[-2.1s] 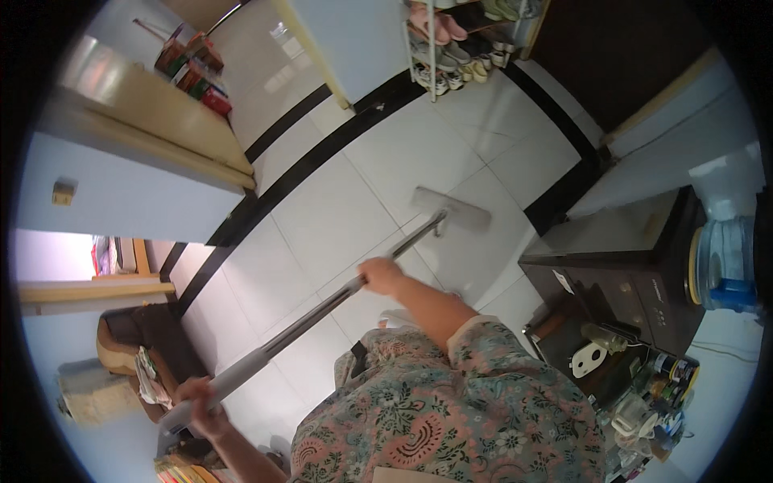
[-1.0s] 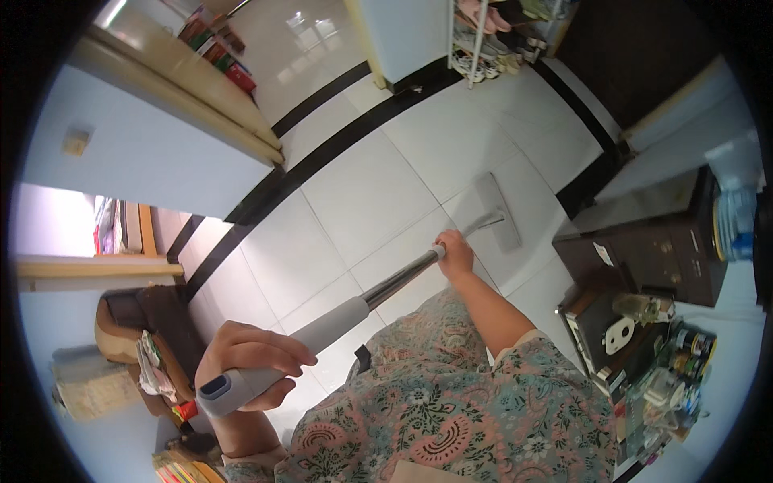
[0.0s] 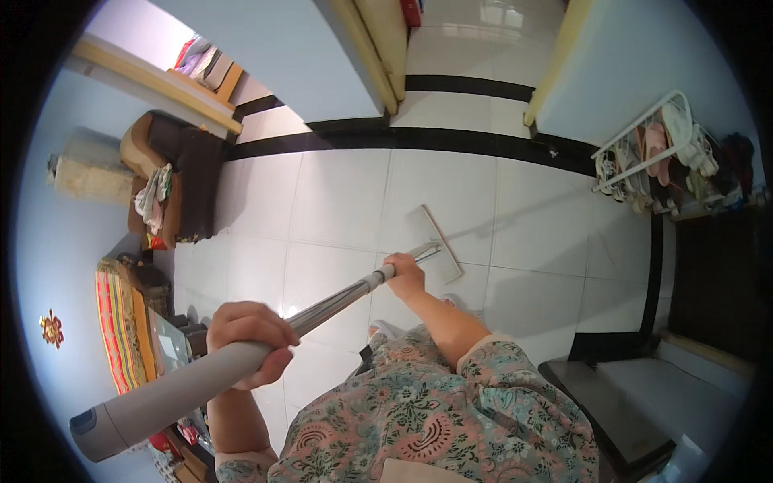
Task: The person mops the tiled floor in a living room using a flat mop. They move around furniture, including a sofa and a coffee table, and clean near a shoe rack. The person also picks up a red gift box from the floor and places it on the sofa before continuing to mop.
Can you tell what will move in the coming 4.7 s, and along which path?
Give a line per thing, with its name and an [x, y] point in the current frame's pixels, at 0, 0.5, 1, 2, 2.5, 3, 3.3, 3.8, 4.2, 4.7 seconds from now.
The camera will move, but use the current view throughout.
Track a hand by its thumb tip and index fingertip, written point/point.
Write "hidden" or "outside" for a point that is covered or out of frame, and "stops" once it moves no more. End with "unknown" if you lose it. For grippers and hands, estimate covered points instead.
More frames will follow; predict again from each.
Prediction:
flat mop with white and steel handle: [362, 286] [474, 214] [301, 287] [285, 224] [221, 271] [235, 234] [265, 186] [217, 285] [201, 288] [227, 238]
left hand: [292, 357]/[281, 348] [440, 232]/[440, 224] [220, 319]/[220, 314] [223, 252]/[224, 248] [150, 284]/[150, 286] [156, 236]/[153, 240] [199, 202]/[200, 203] [148, 309]/[149, 306] [134, 316]/[137, 319] [189, 268]/[187, 264]
right hand: [387, 273]/[387, 266] [485, 218]/[501, 199] [353, 275]/[349, 271] [331, 204]/[325, 196] [278, 259]/[277, 247] [281, 222]/[284, 222] [304, 169]/[308, 170] [259, 271]/[264, 275] [239, 279]/[243, 278] [250, 220]/[258, 213]

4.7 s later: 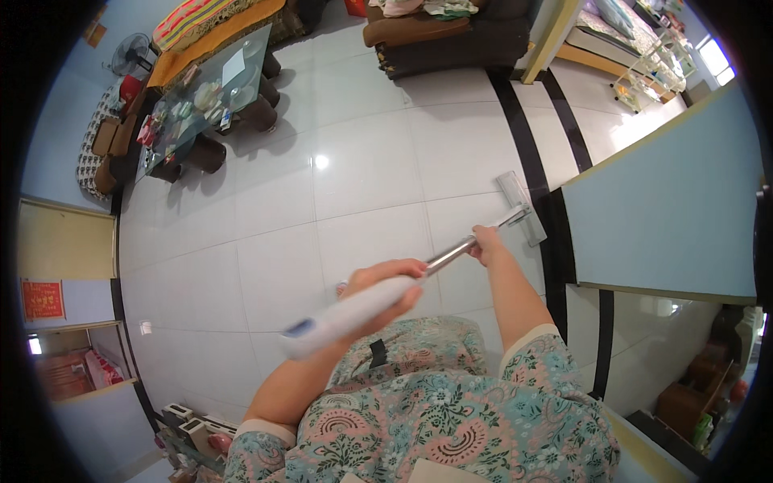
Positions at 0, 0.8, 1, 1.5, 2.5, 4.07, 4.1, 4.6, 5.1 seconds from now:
flat mop with white and steel handle: [457, 251] [216, 216] [281, 180] [406, 87] [282, 129] [285, 65] [280, 62] [284, 41] [272, 24]
left hand: [419, 292]/[422, 276] [127, 250]/[128, 239] [200, 204]/[204, 191] [360, 76]/[366, 65] [220, 135]/[222, 128] [225, 35]/[225, 37] [219, 30]/[218, 33] [248, 27]/[253, 20] [235, 15]/[239, 9]
right hand: [471, 227]/[478, 227] [264, 204]/[282, 200] [326, 170]/[344, 173] [425, 97]/[439, 98] [309, 136]/[332, 133] [297, 85]/[310, 96] [289, 84]/[300, 93] [301, 60]/[304, 62] [295, 37]/[297, 38]

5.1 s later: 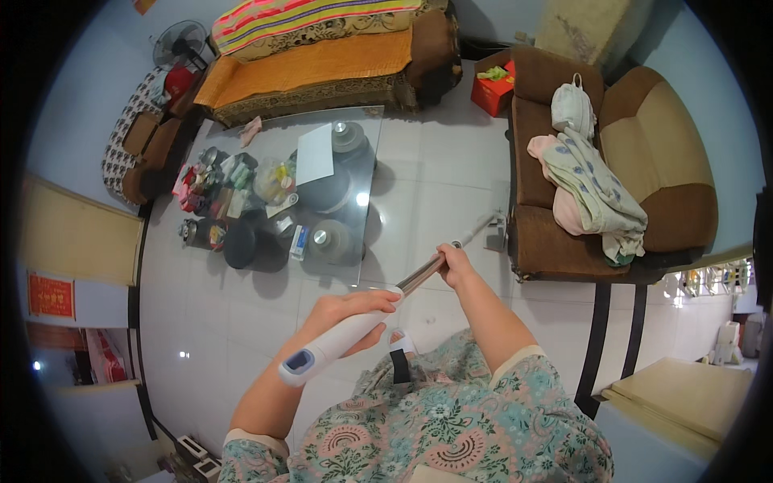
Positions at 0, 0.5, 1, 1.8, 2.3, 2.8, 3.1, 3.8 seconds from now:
flat mop with white and steel handle: [425, 270] [459, 161] [461, 92] [448, 19] [473, 2] outside outside outside
left hand: [380, 326]/[390, 310] [445, 163]/[452, 145] [464, 73]/[463, 61] outside outside outside outside outside
right hand: [439, 247]/[442, 250] [457, 161]/[461, 164] [451, 109]/[454, 111] [449, 40]/[451, 42] [471, 21]/[472, 23] [460, 9]/[462, 11] [460, 2]/[461, 5] [500, 39]/[499, 40]

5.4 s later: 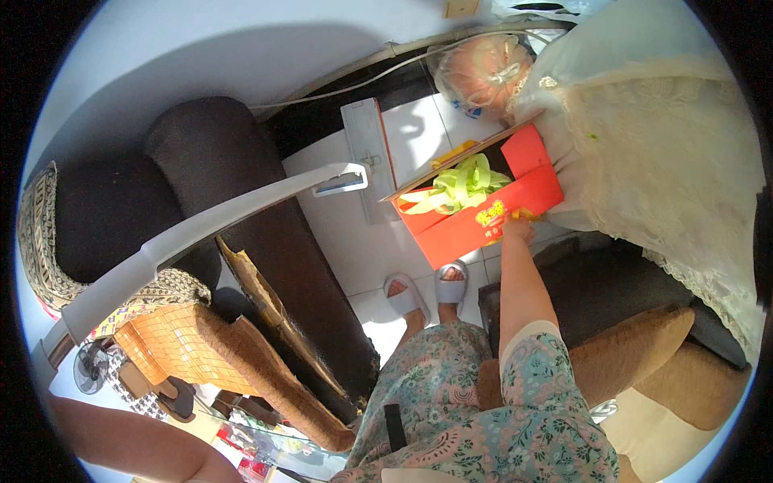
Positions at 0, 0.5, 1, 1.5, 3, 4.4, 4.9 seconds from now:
red gift box with yellow handles: [477, 199] [480, 198] [470, 209] [436, 231] outside [484, 74] [482, 86]
right hand: [503, 213]/[524, 220] [453, 149]/[477, 171] [464, 229]/[466, 220] [469, 291]/[471, 275] unknown

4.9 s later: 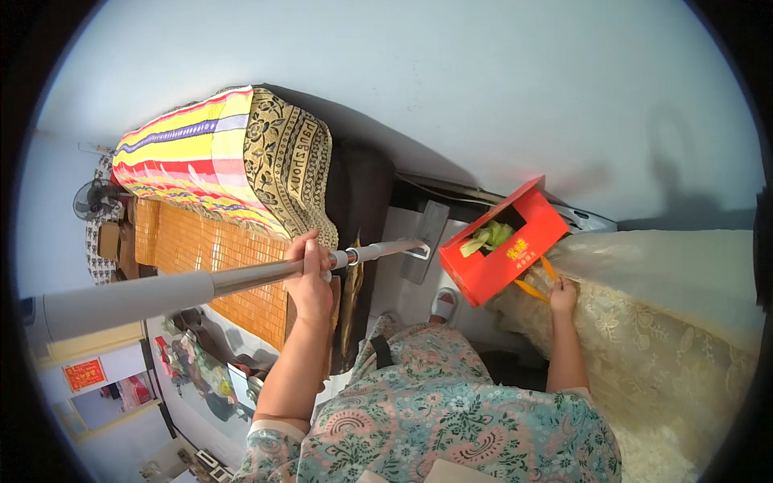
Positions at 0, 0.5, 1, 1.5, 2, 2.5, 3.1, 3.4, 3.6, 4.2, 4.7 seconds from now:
flat mop with white and steel handle: [308, 264] [293, 275] [296, 262] [334, 225] [446, 193] [377, 301] [454, 386] [478, 420] [487, 425] [498, 427] [489, 422]
red gift box with yellow handles: [502, 245] [486, 278] [489, 241] [479, 253] [487, 296] [465, 366] [490, 408] [508, 420] [513, 445] [519, 450] [536, 448]
left hand: [310, 243]/[316, 233] [285, 251]/[293, 256] [297, 236]/[303, 244] [355, 205]/[355, 214] [457, 215]/[437, 203] [404, 295]/[392, 265] [492, 400]/[479, 376] [500, 435]/[495, 417] [505, 438]/[501, 421] [513, 439]/[514, 424] [506, 435]/[502, 417]
right hand: [558, 277]/[556, 274] [564, 255]/[561, 247] [566, 240]/[565, 239] [533, 248]/[531, 247] [539, 289]/[562, 242] [584, 464]/[601, 455] outside outside outside [464, 462]/[480, 459] outside

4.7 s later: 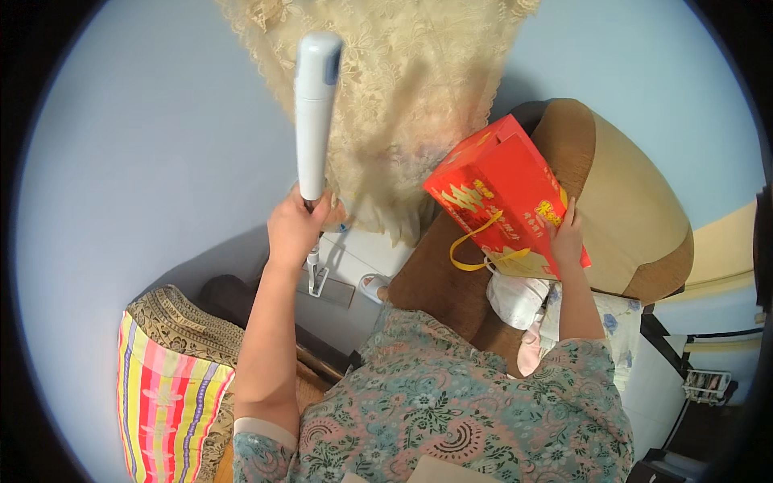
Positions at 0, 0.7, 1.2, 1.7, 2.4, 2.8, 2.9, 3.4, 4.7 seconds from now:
flat mop with white and steel handle: [312, 211] [200, 339] [236, 367] [247, 326] [243, 343] [249, 338] [249, 319] [264, 357] [392, 452]
red gift box with yellow handles: [507, 199] [493, 164] stops
left hand: [329, 196]/[315, 201] [163, 352]/[155, 347] [152, 425]/[160, 439] [190, 371]/[194, 386] [166, 367]/[174, 387] [176, 380]/[186, 410] [193, 362]/[194, 380] [167, 408]/[178, 431] outside
right hand: [549, 223]/[573, 202] [393, 263]/[389, 240] [260, 332]/[265, 335] [263, 303]/[269, 301] [263, 328]/[268, 325] [269, 322]/[274, 320] [265, 302]/[269, 300] [298, 341]/[303, 340] [375, 407]/[366, 384]

